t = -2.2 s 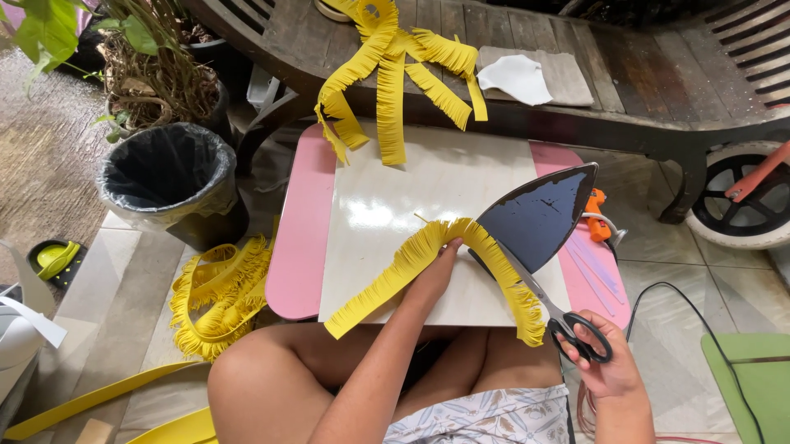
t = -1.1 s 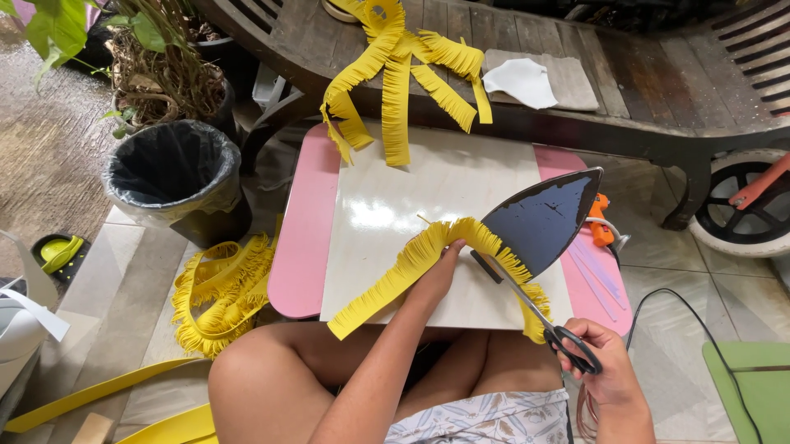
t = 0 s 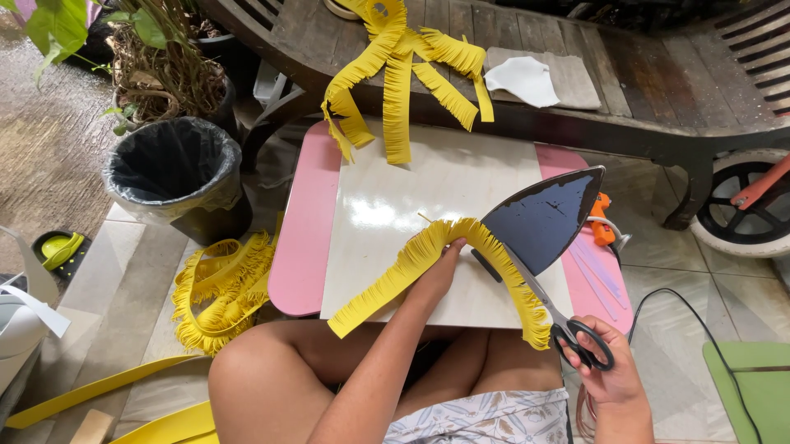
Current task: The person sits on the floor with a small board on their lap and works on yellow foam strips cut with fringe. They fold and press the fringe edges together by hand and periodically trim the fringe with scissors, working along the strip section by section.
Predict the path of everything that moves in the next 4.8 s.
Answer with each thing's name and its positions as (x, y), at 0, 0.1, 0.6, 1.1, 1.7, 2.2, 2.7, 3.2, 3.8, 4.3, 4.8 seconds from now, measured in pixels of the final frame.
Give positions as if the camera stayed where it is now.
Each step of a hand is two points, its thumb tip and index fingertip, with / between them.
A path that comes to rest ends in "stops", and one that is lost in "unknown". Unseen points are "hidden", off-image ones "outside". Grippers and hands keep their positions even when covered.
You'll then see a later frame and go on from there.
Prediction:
yellow fringed foam strip: (446, 232) (445, 232) (447, 231) (446, 231) (446, 231) (446, 230) (445, 231) (444, 230) (429, 276) (448, 306) (401, 323)
black-handled scissors: (554, 314) (554, 314) (537, 321) (543, 315) (528, 306) (534, 298) (552, 311) (636, 346) (610, 334) (605, 431) (605, 431)
left hand: (459, 241)/(449, 241) (460, 241)/(450, 243) (460, 241)/(453, 243) (459, 240)/(451, 246) (460, 241)/(455, 245) (459, 241)/(452, 247) (459, 240)/(450, 246) (457, 242)/(446, 251) (455, 286)/(461, 280) (466, 339)/(441, 324) (397, 364)/(406, 363)
right hand: (582, 335)/(574, 331) (581, 335)/(575, 332) (555, 340)/(556, 341) (563, 332)/(565, 336) (545, 321)/(545, 319) (552, 315)/(552, 316) (576, 326)/(566, 324) (643, 367)/(626, 351) (583, 330)/(594, 326) (587, 351)/(550, 339) (433, 349)/(432, 367)

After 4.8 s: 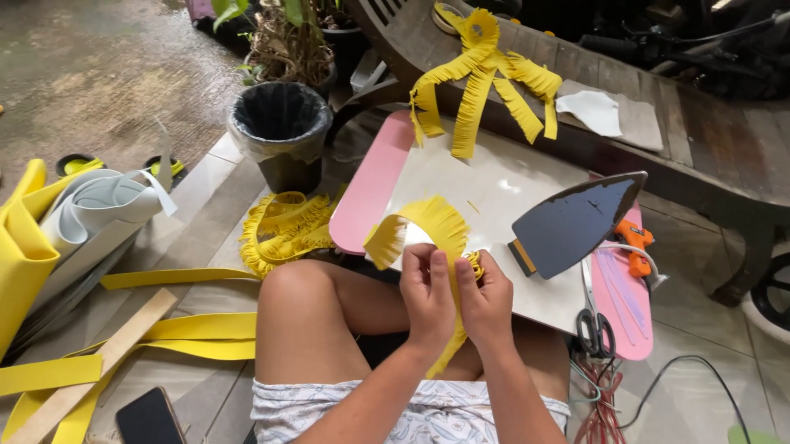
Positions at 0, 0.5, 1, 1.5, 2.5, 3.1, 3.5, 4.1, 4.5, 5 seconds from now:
yellow fringed foam strip: (447, 229) (441, 266) (439, 274) (453, 258) (436, 261) (444, 262) (427, 260) (432, 265) (423, 263) (465, 287)
left hand: (439, 249)/(443, 259) (420, 268)/(437, 292) (411, 272)/(431, 295) (440, 279)/(439, 289) (412, 275)/(422, 287) (428, 278)/(440, 299) (401, 263)/(421, 284) (404, 267)/(425, 275) (385, 249)/(397, 240) (483, 311)/(481, 286)
right hand: (466, 256)/(460, 280) (471, 262)/(445, 292) (474, 271)/(455, 315) (516, 262)/(449, 267) (513, 265)/(451, 268) (500, 249)/(464, 283) (482, 276)/(432, 284) (490, 267)/(464, 300) (440, 308)/(439, 294) (497, 323)/(500, 313)

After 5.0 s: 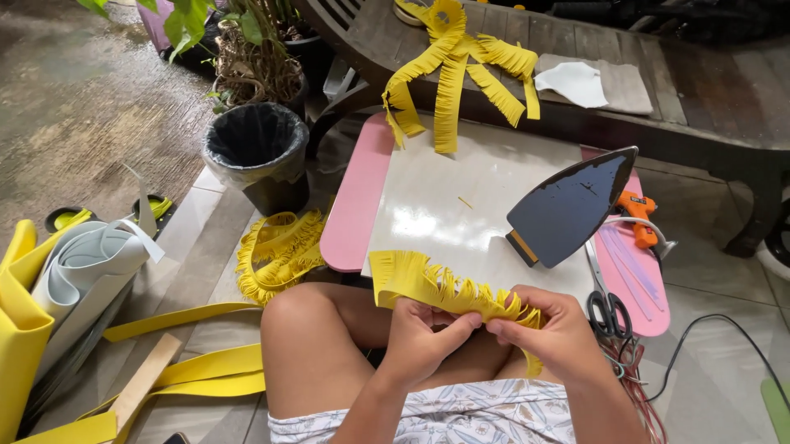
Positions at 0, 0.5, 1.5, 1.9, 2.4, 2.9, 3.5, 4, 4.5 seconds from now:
yellow fringed foam strip: (454, 297) (446, 290) (444, 288) (441, 293) (435, 289) (442, 287) (448, 296) (438, 290) (446, 287)
left hand: (474, 323)/(470, 296) (469, 312)/(466, 299) (456, 303)/(453, 290) (460, 313)/(454, 299) (449, 311)/(441, 293) (455, 307)/(451, 290) (470, 319)/(467, 305) (452, 305)/(452, 292) (459, 306)/(458, 294)
right hand: (494, 330)/(495, 319) (489, 313)/(501, 311) (480, 333)/(476, 301) (477, 318)/(474, 310) (471, 320)/(465, 307) (486, 304)/(481, 299) (487, 322)/(489, 311) (478, 320)/(471, 315) (487, 309)/(479, 294)

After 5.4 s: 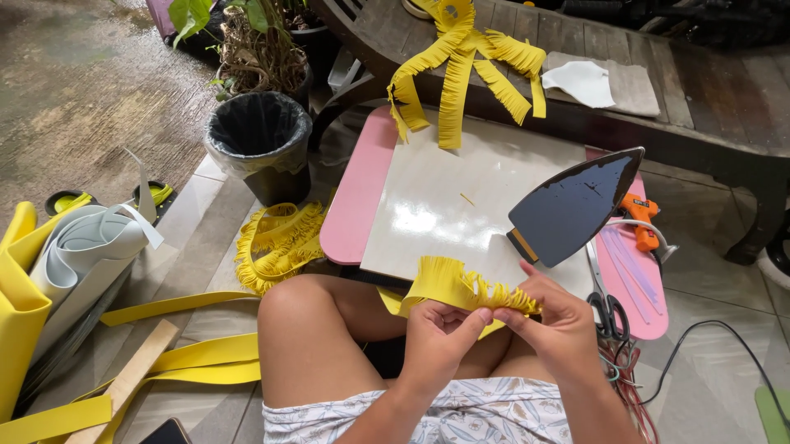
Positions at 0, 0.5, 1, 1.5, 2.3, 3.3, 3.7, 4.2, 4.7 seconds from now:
yellow fringed foam strip: (462, 291) (456, 288) (464, 290) (468, 290) (467, 281) (471, 292) (464, 287) (478, 292) (473, 289)
left hand: (485, 318)/(486, 306) (469, 307)/(471, 298) (476, 311)/(477, 300) (485, 323)/(486, 307) (477, 313)/(476, 296) (487, 319)/(486, 304) (476, 308)/(475, 292) (482, 311)/(477, 297) (478, 306)/(479, 296)
right hand: (499, 318)/(504, 309) (490, 314)/(486, 314) (507, 312)/(502, 321) (501, 322)/(506, 319) (503, 310)/(502, 309) (502, 321)/(506, 312) (495, 320)/(492, 315) (512, 316)/(503, 311) (501, 315)/(495, 310)

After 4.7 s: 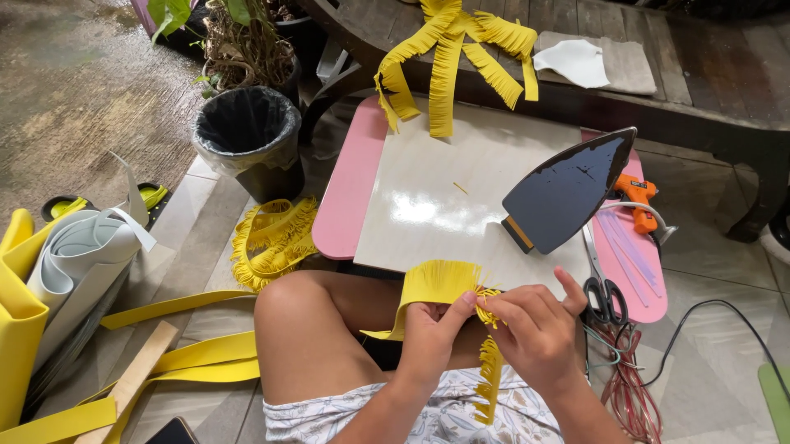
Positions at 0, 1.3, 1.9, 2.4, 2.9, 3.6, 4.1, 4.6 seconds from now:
yellow fringed foam strip: (462, 282) (447, 335) (469, 321) (478, 283) (467, 294) stops
left hand: (468, 299)/(469, 289) (406, 275)/(409, 290) (409, 288)/(423, 279) (477, 307)/(479, 288) (458, 295)/(478, 289) (461, 304)/(474, 292) (439, 295)/(442, 280) (454, 304)/(458, 289)
right hand: (491, 308)/(484, 303) (520, 351)/(533, 353) (543, 339)/(554, 338) (527, 336)/(537, 314) (535, 342)/(555, 315) (523, 341)/(532, 330) (618, 332)/(629, 318) (622, 356)/(624, 294)

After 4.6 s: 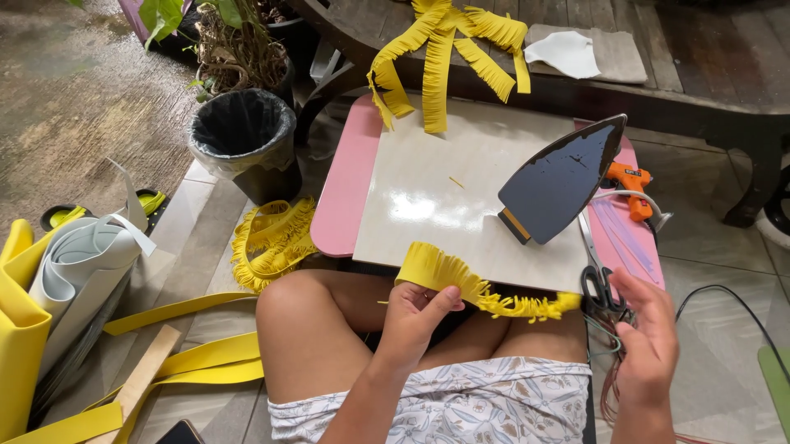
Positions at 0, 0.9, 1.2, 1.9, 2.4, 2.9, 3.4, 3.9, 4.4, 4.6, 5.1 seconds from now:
yellow fringed foam strip: (469, 286) (449, 271) (443, 274) (437, 258) (496, 215) (502, 202) (507, 188) (498, 193) (486, 187) stops
left hand: (453, 293)/(457, 279) (461, 296)/(454, 283) (458, 297)/(448, 281) (422, 282)/(435, 269) (504, 234)/(508, 235) (494, 216)/(493, 212) (466, 195)/(463, 195) (467, 197)/(467, 213) (491, 197)/(482, 202) stops
right hand: (620, 338)/(621, 277) (470, 307)/(475, 299) (466, 310)/(468, 302) (468, 285)/(460, 273) (525, 246)/(529, 249) (552, 264)/(558, 251) (541, 235)/(537, 221) (544, 239)/(536, 225) (536, 236)/(528, 230) (539, 238)/(531, 232) (532, 250)/(556, 236)

